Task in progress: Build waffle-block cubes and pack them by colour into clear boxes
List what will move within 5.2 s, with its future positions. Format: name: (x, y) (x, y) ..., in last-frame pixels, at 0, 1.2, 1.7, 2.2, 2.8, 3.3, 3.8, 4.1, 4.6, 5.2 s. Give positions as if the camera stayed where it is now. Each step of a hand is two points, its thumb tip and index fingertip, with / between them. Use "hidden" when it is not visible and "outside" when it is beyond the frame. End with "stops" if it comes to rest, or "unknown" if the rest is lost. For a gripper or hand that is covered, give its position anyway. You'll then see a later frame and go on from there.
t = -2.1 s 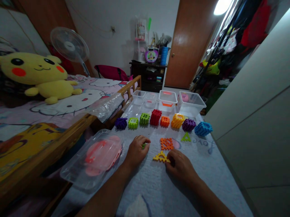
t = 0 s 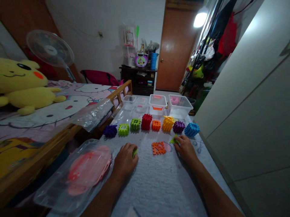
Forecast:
orange triangle waffle pieces: (159, 148) (156, 148) (157, 148) (156, 148) (156, 150) (155, 148) (153, 149) (155, 149) stops
lime green triangle waffle piece: (135, 153) (143, 155) stops
lime green triangle waffle piece: (174, 140) hidden hidden (174, 147) stops
left hand: (135, 154)/(138, 149) (141, 155)/(143, 151) stops
right hand: (175, 143)/(173, 140) (164, 152)/(158, 143) (167, 151)/(163, 145) (161, 151)/(157, 143) (156, 155)/(159, 150) (161, 152)/(158, 151) (157, 153)/(156, 152) (159, 153)/(159, 152) (161, 152)/(159, 151) (163, 152)/(161, 152)

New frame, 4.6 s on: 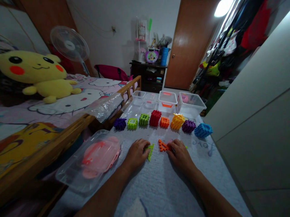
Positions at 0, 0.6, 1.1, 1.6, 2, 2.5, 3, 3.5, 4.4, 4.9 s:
orange triangle waffle pieces: (163, 146) (163, 146) (164, 146) (166, 124) (165, 120) stops
lime green triangle waffle piece: (150, 151) (150, 151) (150, 151) (151, 151) (151, 151) (151, 151) (151, 152) (153, 152) (160, 152) (157, 152)
lime green triangle waffle piece: (186, 148) (186, 148) (186, 148) (186, 148) (186, 148) (183, 147) (181, 146) (169, 153) (168, 153) (168, 146)
left hand: (148, 150)/(151, 147) (149, 150)/(151, 148) (148, 151)/(151, 148) (148, 151)/(152, 148) (149, 151)/(152, 148) (149, 151)/(152, 149) (151, 163)/(154, 147) (151, 156)/(155, 148) (157, 154)/(160, 150) (155, 156)/(157, 143)
right hand: (168, 150)/(166, 149) (170, 150)/(169, 150) (173, 149)/(171, 150) (171, 130)/(171, 131) (170, 124)/(170, 125) (173, 123)/(172, 124) (181, 149)/(183, 147) (174, 153)/(167, 144) (174, 154)/(168, 148) (171, 150)/(168, 145)

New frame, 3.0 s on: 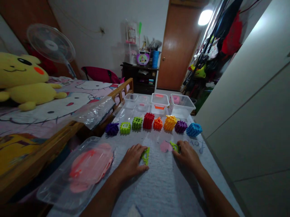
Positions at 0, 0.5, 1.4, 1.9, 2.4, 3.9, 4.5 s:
lime green triangle waffle piece: (146, 156) (148, 155) (155, 155) (152, 155) (149, 155) (124, 126) (126, 125)
lime green triangle waffle piece: (174, 147) (163, 155) (163, 155) (162, 148) (151, 153) (126, 124) (127, 124)
left hand: (146, 167)/(149, 150) (145, 160)/(150, 151) (152, 157)/(155, 153) (149, 160)/(152, 146) (149, 159)/(148, 155) (122, 128)/(119, 129) (125, 127)/(122, 129)
right hand: (175, 150)/(177, 147) (169, 154)/(161, 146) (169, 155)/(163, 150) (165, 152)/(162, 147) (155, 157)/(154, 158) (163, 153)/(160, 151) (163, 154)/(161, 152)

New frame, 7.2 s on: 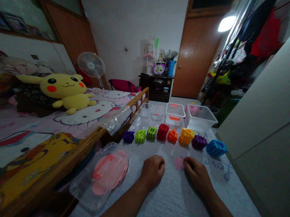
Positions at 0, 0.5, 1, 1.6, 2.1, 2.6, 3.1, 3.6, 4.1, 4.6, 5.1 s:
shallow clear plastic box: (140, 124) (140, 124) (140, 124) (140, 123) (147, 130) (159, 142) (167, 173) (166, 176) (166, 177) (166, 182) (166, 182)
left hand: (162, 166)/(164, 167) (161, 166)/(164, 167) (149, 138)/(151, 135) (136, 121)/(133, 121) unknown
right hand: (184, 162)/(183, 164) (184, 162)/(182, 164) (184, 163)/(182, 164) (184, 162)/(182, 164) (184, 162)/(182, 164) (184, 163)/(182, 164) (184, 163)/(182, 164) (183, 165)/(179, 159) (183, 169)/(179, 166) (204, 162)/(201, 160) (215, 152)/(227, 138)

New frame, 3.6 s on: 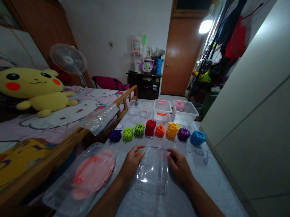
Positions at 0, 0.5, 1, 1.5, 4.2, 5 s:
shallow clear plastic box: (153, 168) (154, 169) (154, 174) stops
stack of blue waffle pieces: (198, 138) (198, 138) (198, 138) (198, 138) (200, 140) (160, 147)
left hand: (145, 150)/(145, 147) (145, 154)/(143, 145) (145, 155)/(144, 146) (145, 155)/(144, 146) (145, 155)/(144, 147) (143, 156)/(137, 140)
right hand: (169, 156)/(166, 152) (169, 160)/(165, 158) (187, 151)/(185, 150) (197, 141)/(207, 128) (197, 145)/(199, 139) (158, 158)/(158, 146)

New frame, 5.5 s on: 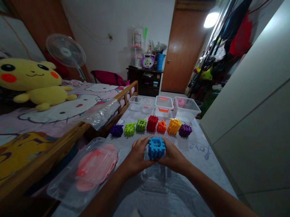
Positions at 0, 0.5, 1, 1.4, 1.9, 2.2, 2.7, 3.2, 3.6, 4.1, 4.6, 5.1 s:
shallow clear plastic box: (155, 173) (155, 173) (155, 173) (155, 173) (155, 173) (155, 173) (155, 173) (155, 173) (158, 161) (156, 164) (157, 167) (157, 168)
stack of blue waffle pieces: (156, 148) (155, 147) (155, 148) (159, 149) (154, 146) (156, 153) (160, 153) (162, 160) (158, 159) (154, 158) (157, 160) (155, 164)
left hand: (156, 160)/(154, 138) (157, 159)/(154, 130) (152, 155)/(159, 140) (154, 156)/(158, 142) (152, 152)/(156, 137) (153, 161)/(159, 147) (154, 164)/(160, 158) (156, 168)/(163, 161) (149, 146)/(153, 139) (148, 148)/(147, 143) (150, 150)/(147, 142) (151, 150)/(147, 142)
right hand: (156, 160)/(153, 143) (157, 159)/(154, 143) (157, 156)/(156, 144) (159, 156)/(158, 142) (155, 158)/(156, 144) (156, 150)/(158, 146) (172, 149)/(170, 138) (174, 148)/(172, 144) (168, 167)/(164, 167) (160, 162)/(158, 164) (170, 151)/(168, 149) (151, 148)/(151, 145)

